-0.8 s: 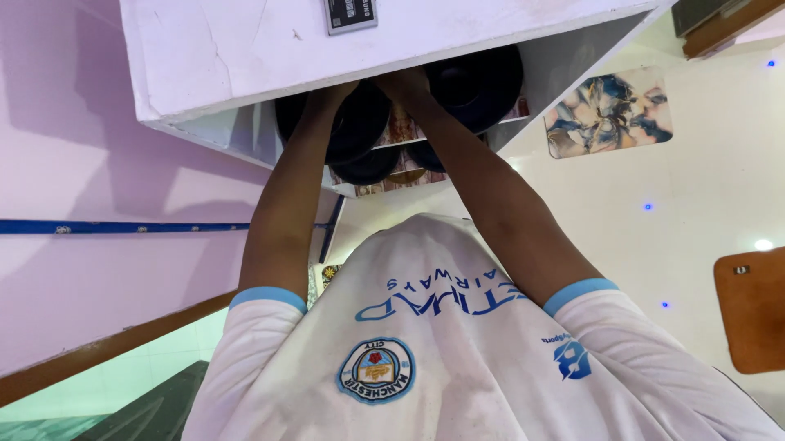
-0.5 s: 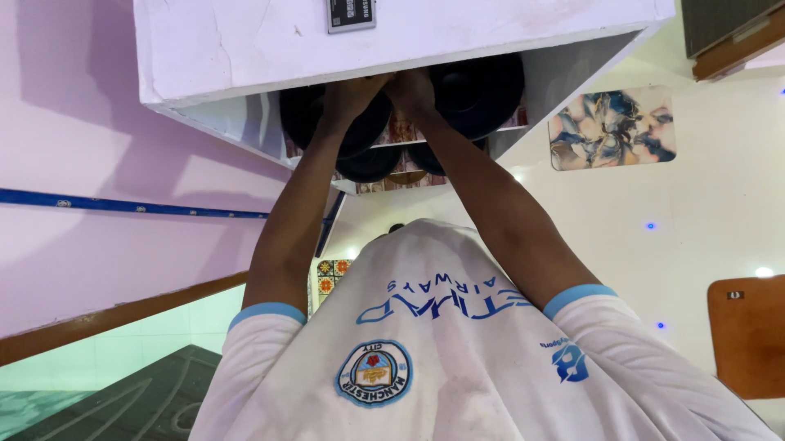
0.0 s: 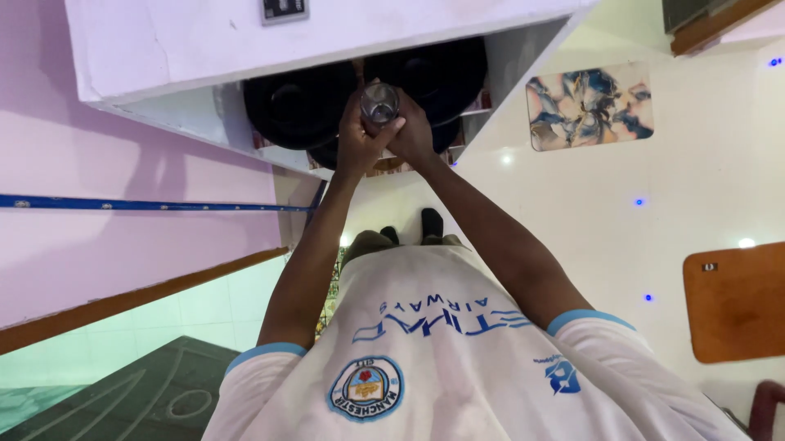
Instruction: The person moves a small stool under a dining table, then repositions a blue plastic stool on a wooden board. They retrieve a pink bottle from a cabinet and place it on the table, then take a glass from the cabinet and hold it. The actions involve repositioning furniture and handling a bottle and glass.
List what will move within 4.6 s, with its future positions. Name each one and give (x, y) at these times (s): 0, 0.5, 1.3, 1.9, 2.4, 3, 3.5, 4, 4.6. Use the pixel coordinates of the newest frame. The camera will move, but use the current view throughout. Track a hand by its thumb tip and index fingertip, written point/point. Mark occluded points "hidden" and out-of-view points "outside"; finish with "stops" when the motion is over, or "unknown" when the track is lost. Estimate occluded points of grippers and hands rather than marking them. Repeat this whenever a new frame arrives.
clear drinking glass: (379, 105) (431, 179) (519, 280) (667, 395) (742, 439) outside outside outside outside
left hand: (402, 123)/(379, 85) (445, 202)/(439, 165) (529, 310)/(534, 277) (671, 430)/(684, 399) outside outside outside outside outside
right hand: (363, 120)/(381, 91) (407, 188)/(434, 168) (494, 280)/(528, 270) (637, 380)/(664, 379) (710, 416)/(736, 425) outside outside outside outside

